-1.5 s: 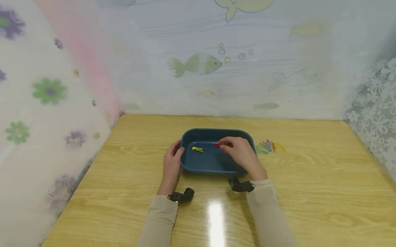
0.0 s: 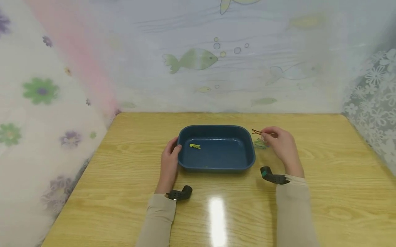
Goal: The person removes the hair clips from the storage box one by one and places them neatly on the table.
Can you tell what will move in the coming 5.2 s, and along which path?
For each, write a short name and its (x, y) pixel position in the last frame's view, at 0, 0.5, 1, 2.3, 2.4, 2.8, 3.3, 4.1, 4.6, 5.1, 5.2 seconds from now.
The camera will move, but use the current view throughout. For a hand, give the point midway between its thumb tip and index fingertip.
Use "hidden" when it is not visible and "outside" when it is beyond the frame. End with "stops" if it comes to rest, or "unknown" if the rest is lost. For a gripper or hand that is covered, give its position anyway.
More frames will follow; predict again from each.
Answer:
dark red hair clip: (257, 132) (268, 134) (274, 135) (280, 142) stops
right hand: (260, 133) (271, 134) (277, 136) (283, 144) (283, 144) (284, 139) (277, 130) (255, 125) (235, 129) (216, 135) (213, 136)

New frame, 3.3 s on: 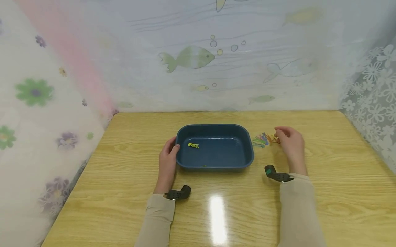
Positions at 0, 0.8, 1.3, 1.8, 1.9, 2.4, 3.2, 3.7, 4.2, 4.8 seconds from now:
right hand: (275, 128) (253, 124) (233, 127) (214, 134) (211, 135) (197, 134) (193, 137) (193, 145) (193, 148) (196, 148)

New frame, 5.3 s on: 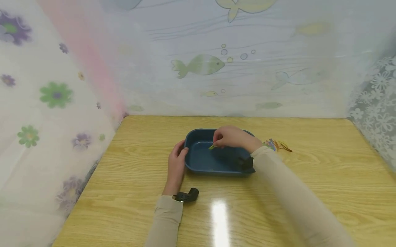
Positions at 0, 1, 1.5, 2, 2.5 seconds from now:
yellow hair clip: (213, 146) (254, 134) (275, 142) (284, 148) (283, 152)
right hand: (213, 145) (257, 135) (278, 145) (285, 150) (283, 151)

